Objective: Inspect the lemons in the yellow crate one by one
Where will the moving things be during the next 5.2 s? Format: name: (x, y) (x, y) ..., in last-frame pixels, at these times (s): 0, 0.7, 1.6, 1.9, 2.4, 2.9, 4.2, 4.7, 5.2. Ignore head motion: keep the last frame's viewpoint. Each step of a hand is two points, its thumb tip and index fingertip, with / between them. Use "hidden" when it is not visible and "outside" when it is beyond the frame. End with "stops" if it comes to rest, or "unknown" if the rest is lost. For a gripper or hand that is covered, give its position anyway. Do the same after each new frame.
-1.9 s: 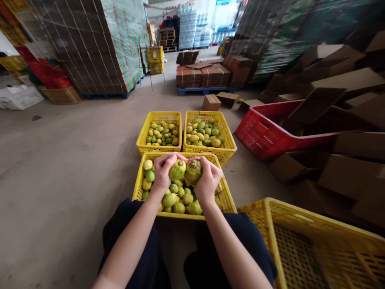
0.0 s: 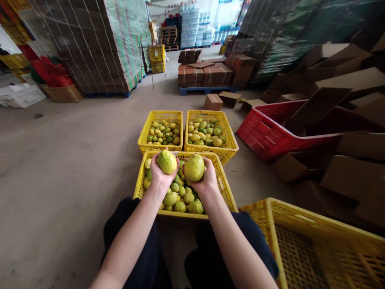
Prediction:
yellow-green lemon: (167, 162) (176, 167) (175, 166) (177, 166) (175, 170) (176, 164) (169, 160) stops
left hand: (161, 152)/(165, 148) (173, 152)/(182, 156) (172, 152)/(180, 154) (174, 152)/(182, 156) (170, 157)/(185, 163) (171, 151)/(179, 150) (165, 146)/(170, 148) (167, 148)/(173, 146) (166, 149)/(173, 146)
right hand: (201, 157)/(196, 156) (205, 155)/(196, 158) (203, 155)/(195, 157) (204, 154)/(194, 157) (206, 163)/(191, 161) (202, 153)/(194, 155) (200, 152)/(197, 154) (200, 154)/(197, 155) (200, 157)/(198, 155)

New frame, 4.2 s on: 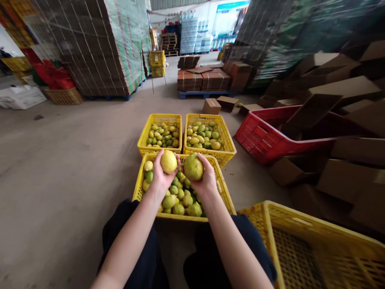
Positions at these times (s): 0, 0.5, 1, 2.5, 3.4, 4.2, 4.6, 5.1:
left hand: (164, 149)/(169, 150) (166, 150)/(172, 149) (165, 151)/(172, 149) (167, 152)/(170, 151) (167, 156)/(169, 153) (165, 149)/(170, 150) stops
right hand: (198, 155)/(196, 156) (198, 157)/(195, 157) (198, 159)/(196, 158) (195, 158)/(189, 159) (192, 160)/(190, 159) (194, 154)/(191, 154) (194, 154)/(190, 154) (201, 155)/(194, 153)

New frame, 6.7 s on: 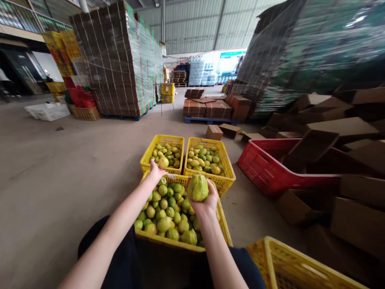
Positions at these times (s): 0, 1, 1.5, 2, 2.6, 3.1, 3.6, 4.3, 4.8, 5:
large bumpy green lemon: (198, 188) (199, 199) hidden hidden hidden hidden hidden hidden hidden hidden
round green lemon: hidden hidden hidden hidden (146, 199) (141, 193) (142, 193) (151, 178) (166, 167) (167, 169)
left hand: (158, 163)/(163, 163) (159, 181)/(160, 177) (149, 180)/(149, 177) (136, 181)/(137, 177) unknown
right hand: (203, 180)/(201, 176) (203, 190)/(200, 191) (188, 200)/(191, 196) (183, 209)/(183, 201) (153, 201)/(144, 191) (174, 204)/(174, 204) (174, 219)/(174, 215) (177, 190)/(180, 192) (179, 182)/(181, 175) (182, 170)/(182, 168)

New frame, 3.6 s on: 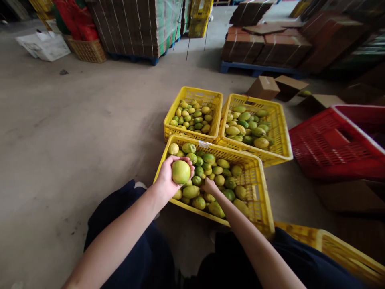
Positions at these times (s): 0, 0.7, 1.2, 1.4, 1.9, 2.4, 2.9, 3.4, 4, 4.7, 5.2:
round green lemon: (181, 172) (194, 154) (230, 142) (233, 147) (232, 154) (226, 158) (227, 168) (237, 177) (234, 173) (220, 150) (221, 149)
oval pale green lemon: hidden hidden (279, 181) (288, 171) (278, 172) (272, 179) (292, 194) (300, 201) (291, 195) (269, 171) (253, 170)
left hand: (181, 158)/(185, 157) (187, 146)/(193, 143) (219, 137)/(234, 137) (228, 141)/(239, 138) (225, 136)/(246, 144) (228, 141)/(240, 146) (232, 146)/(237, 160) (247, 156)/(255, 178) (244, 152)/(250, 172) (217, 132)/(225, 138) (218, 135)/(227, 134)
right hand: (201, 187)/(201, 183) (217, 165)/(220, 167) (276, 182)/(273, 164) (287, 160)/(282, 152) (288, 148)/(273, 152) (279, 154)/(266, 160) (294, 165)/(277, 181) (294, 168)/(282, 189) (283, 165)/(279, 184) (280, 149)/(271, 156) (260, 147)/(251, 155)

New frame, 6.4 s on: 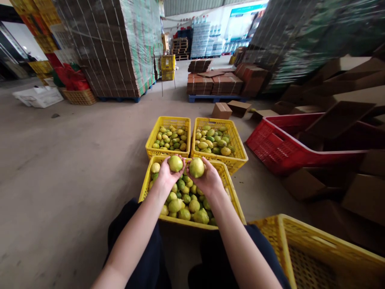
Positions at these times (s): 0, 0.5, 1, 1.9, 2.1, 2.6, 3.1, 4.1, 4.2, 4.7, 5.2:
round green lemon: (176, 164) (172, 161) (173, 162) (176, 148) (182, 152) (183, 152) (182, 156) (180, 167) (181, 168) (184, 170) (184, 170)
oval pale green lemon: (197, 168) (195, 165) (194, 165) (201, 157) (203, 154) (201, 154) (199, 156) (198, 172) stops
left hand: (172, 157)/(176, 152) (169, 158)/(174, 152) (170, 158)/(176, 153) (182, 149)/(172, 144) (191, 154)/(179, 145) (190, 155)/(183, 145) (178, 149)/(181, 148) (179, 152)/(187, 162) (180, 153)/(187, 163) (181, 154)/(193, 165) (180, 154)/(192, 166)
right hand: (199, 158)/(196, 158) (198, 159)/(193, 157) (198, 159)/(192, 157) (196, 154)/(203, 152) (193, 157)/(206, 148) (193, 160)/(202, 147) (202, 155)/(201, 153) (200, 157)/(193, 169) (198, 160)/(189, 170) (203, 161)/(189, 164) (203, 161)/(189, 164)

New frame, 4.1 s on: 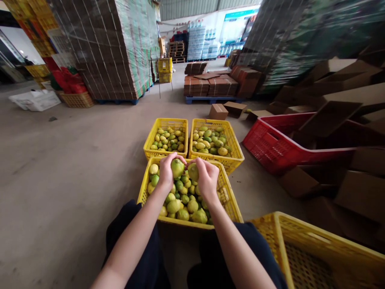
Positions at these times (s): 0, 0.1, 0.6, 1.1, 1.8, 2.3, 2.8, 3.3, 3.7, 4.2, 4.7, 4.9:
round green lemon: (177, 167) (178, 168) (180, 170) (180, 170) (180, 169) (174, 159) (170, 159) (170, 163) stops
oval pale green lemon: (194, 171) (190, 172) (194, 172) (193, 172) (193, 172) (194, 164) (201, 165) (200, 166) (199, 168) (200, 168) (199, 166) (198, 165)
left hand: (176, 153)/(183, 162) (176, 153)/(184, 163) (177, 155)/(189, 165) (177, 154)/(189, 166) (177, 154)/(188, 166) (171, 153)/(177, 153) stops
right hand: (196, 157)/(189, 169) (194, 160)/(186, 170) (199, 160)/(186, 164) (199, 160)/(186, 164) (198, 160)/(186, 165) (197, 155)/(191, 158) (202, 154)/(193, 155) (202, 158)/(197, 154) stops

